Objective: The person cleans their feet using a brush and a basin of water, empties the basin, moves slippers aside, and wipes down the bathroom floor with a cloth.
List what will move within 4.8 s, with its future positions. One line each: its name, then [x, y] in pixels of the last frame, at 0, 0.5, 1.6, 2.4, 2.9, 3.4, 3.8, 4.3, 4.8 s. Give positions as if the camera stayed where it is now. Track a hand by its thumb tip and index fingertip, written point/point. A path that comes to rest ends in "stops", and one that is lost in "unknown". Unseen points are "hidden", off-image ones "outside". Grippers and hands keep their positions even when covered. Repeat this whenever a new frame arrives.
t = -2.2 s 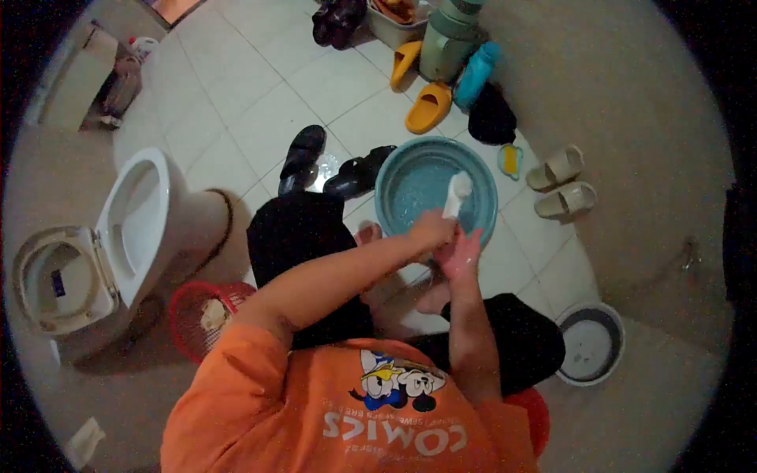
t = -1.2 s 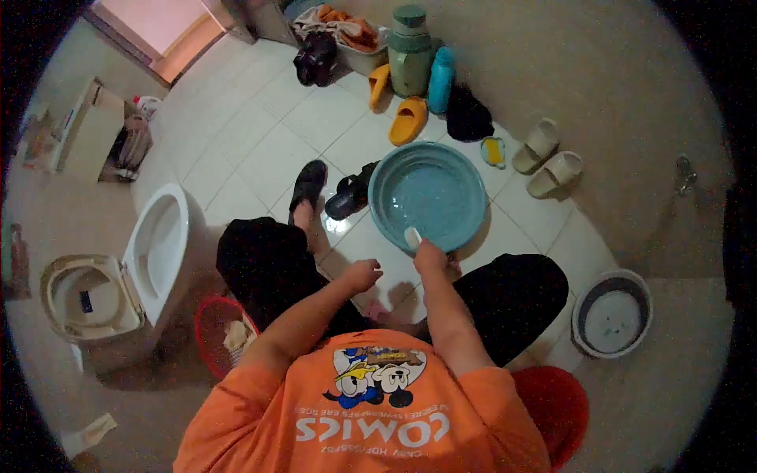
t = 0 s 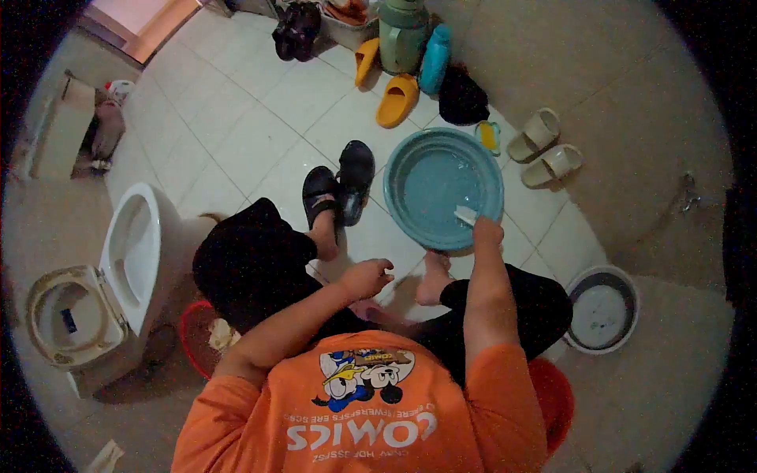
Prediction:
white scrub brush: [470, 218] [442, 157] [334, 117] [348, 116] [349, 113] [538, 173] [547, 208] [505, 205] [505, 203]
left hand: [393, 278]/[390, 267] [334, 179]/[335, 158] [241, 157]/[240, 149] [248, 150]/[247, 145] [272, 134]/[270, 126] [339, 130]/[334, 125] [403, 147]/[397, 137] [379, 177]/[369, 166] [379, 181]/[371, 183]
right hand: [480, 226]/[483, 223] [445, 177]/[459, 173] [349, 133]/[363, 118] [357, 137]/[373, 122] [363, 137]/[376, 122] [514, 190]/[524, 193] [528, 213]/[526, 221] [489, 211]/[492, 218] [486, 193]/[488, 201]

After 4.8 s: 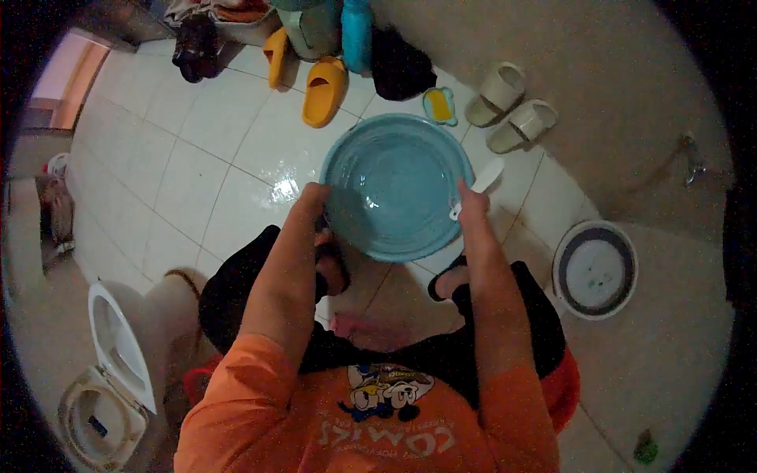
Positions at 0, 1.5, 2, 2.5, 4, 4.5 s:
white scrub brush: [484, 181] [430, 117] [465, 178] [479, 200] [623, 341] [618, 347]
teal plastic basin: [396, 187] [331, 146] [361, 165] [382, 173] [603, 298] [595, 307]
left hand: [335, 193]/[327, 196] [271, 189]/[262, 180] [293, 211]/[281, 200] [298, 204]/[291, 199] [210, 257]/[209, 247] [223, 290]/[223, 283]
right hand: [459, 175]/[463, 181] [410, 139]/[416, 131] [435, 187]/[446, 180] [445, 206]/[454, 206] [603, 336]/[604, 342] [600, 344]/[601, 351]

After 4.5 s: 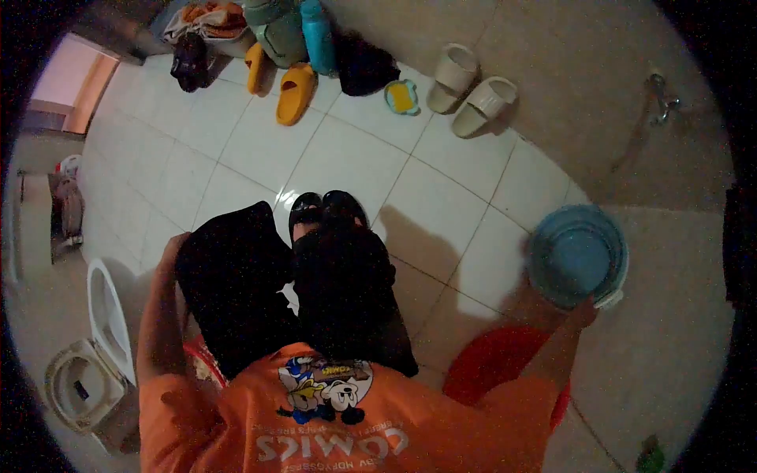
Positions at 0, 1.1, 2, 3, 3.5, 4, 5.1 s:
white scrub brush: [609, 300] [453, 174] [504, 202] [620, 144] [628, 152] [625, 149] [611, 120]
left hand: [199, 247]/[199, 241] [406, 183]/[430, 150] [480, 204]/[477, 200] [475, 243]/[489, 211] [461, 249]/[475, 218] [479, 255]/[488, 228] [244, 148]/[239, 139]
right hand: [587, 298]/[591, 306] [480, 183]/[473, 185] [544, 216]/[537, 215] [669, 128]/[669, 125] [675, 117]/[674, 114] [665, 105]/[661, 100] [319, 125]/[327, 120]

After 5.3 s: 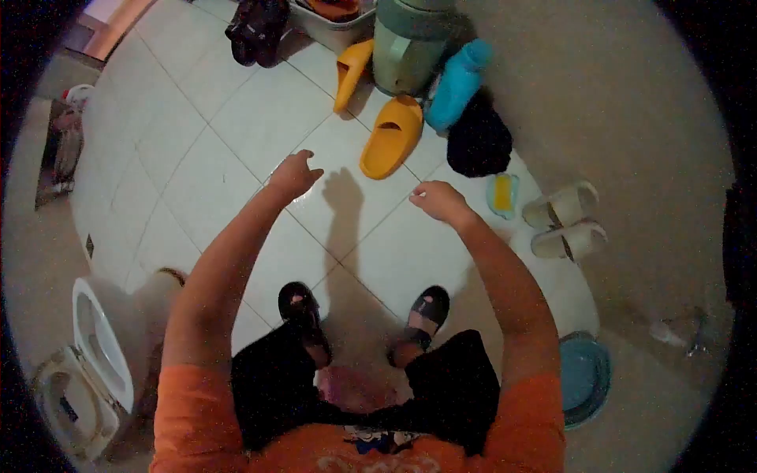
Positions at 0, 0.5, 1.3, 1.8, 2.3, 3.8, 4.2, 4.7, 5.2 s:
yellow slipper: [351, 74] [352, 71] [291, 128] [278, 122] [313, 116] [251, 129] [246, 141] [244, 141] [234, 135]
yellow slipper: [392, 137] [391, 136] [391, 135] [391, 132] [354, 133] [291, 134] [280, 138] stops
black cloth: [478, 138] [478, 138] [478, 138] [478, 138] [478, 138] [432, 169] [436, 162] [416, 170] [358, 160]
left hand: [321, 175]/[310, 156] [346, 111]/[328, 92] [270, 179]/[270, 170] [269, 173]/[265, 161] [313, 166]/[302, 149] [274, 138]/[260, 142] [268, 142]/[251, 148] [270, 143]/[255, 150] [254, 136]/[248, 143]
right hand: [410, 200]/[416, 195] [393, 155]/[405, 162] [393, 155]/[401, 156] [394, 144]/[397, 148] [358, 168]/[370, 167] [410, 197]/[412, 177] [467, 163]/[486, 147] [410, 193]/[411, 167] [357, 180]/[363, 155]

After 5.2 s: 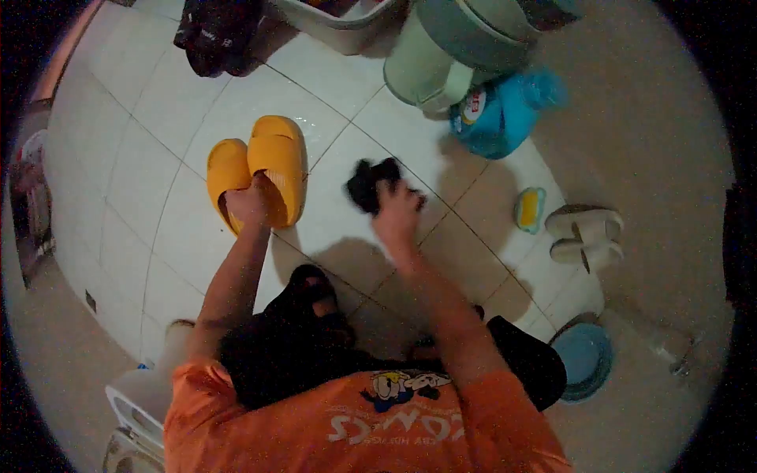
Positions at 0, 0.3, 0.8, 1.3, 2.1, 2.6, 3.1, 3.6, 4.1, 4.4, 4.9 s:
yellow slipper: [228, 182] [180, 211] [180, 217] [145, 244] [128, 226] [266, 47] [273, 43] [280, 44] stops
yellow slipper: [277, 169] [224, 199] [218, 206] [176, 238] [173, 224] [324, 67] [329, 56] [341, 66] [347, 67] [357, 55] [361, 61]
black cloth: [378, 187] [410, 151] [270, 163] [242, 173] [254, 218] [305, 136] [324, 135] [318, 133] [312, 131] [306, 129] [297, 161]
left hand: [252, 174]/[244, 180] [204, 208]/[190, 212] [199, 213]/[187, 216] [164, 245]/[163, 241] [145, 237]/[136, 233] [292, 63]/[278, 54] [300, 51]/[288, 51] [310, 67]/[282, 67] [328, 91]/[335, 93] [338, 84]/[348, 87] [356, 83]/[363, 87]
right hand: [383, 213]/[386, 183] [404, 169]/[425, 141] [281, 175]/[277, 148] [242, 180]/[228, 171] [222, 242]/[211, 232] [284, 131]/[288, 106] [312, 152]/[318, 121] [309, 153]/[313, 118] [313, 149]/[312, 117] [319, 149]/[308, 120] [306, 184]/[290, 159]

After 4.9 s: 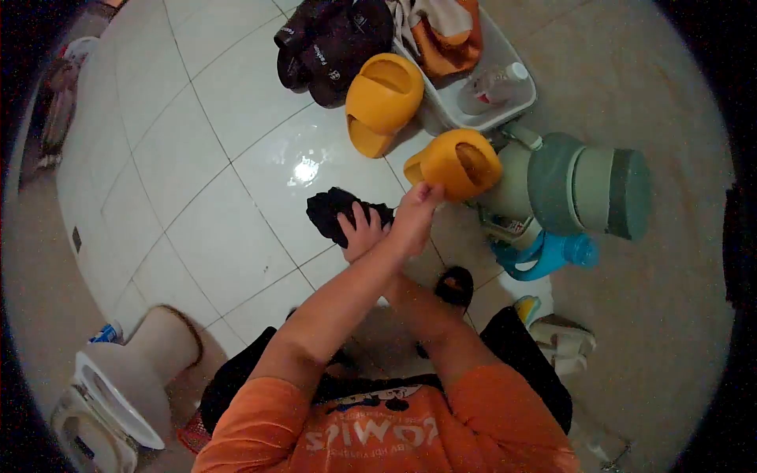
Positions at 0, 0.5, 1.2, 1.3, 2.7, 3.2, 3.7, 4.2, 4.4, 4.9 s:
black cloth: [345, 216] [340, 214] [260, 288] [237, 282] [201, 246] [174, 246] [180, 115] [166, 83] [173, 161] [218, 27]
left hand: [440, 185]/[443, 188] [403, 229]/[395, 217] [266, 340]/[266, 339] [260, 340]/[259, 338] [194, 286]/[180, 269] [192, 282]/[186, 270] [214, 285]/[205, 275] [194, 291]/[187, 273] [197, 292]/[189, 273] [198, 253]/[183, 247]
right hand: [347, 244]/[341, 215] [345, 238]/[341, 212] [261, 300]/[247, 288] [245, 281]/[234, 263] [203, 248]/[201, 227] [178, 259]/[172, 251] [193, 142]/[176, 126] [163, 116]/[156, 101] [179, 195]/[167, 192] [203, 43]/[209, 27]

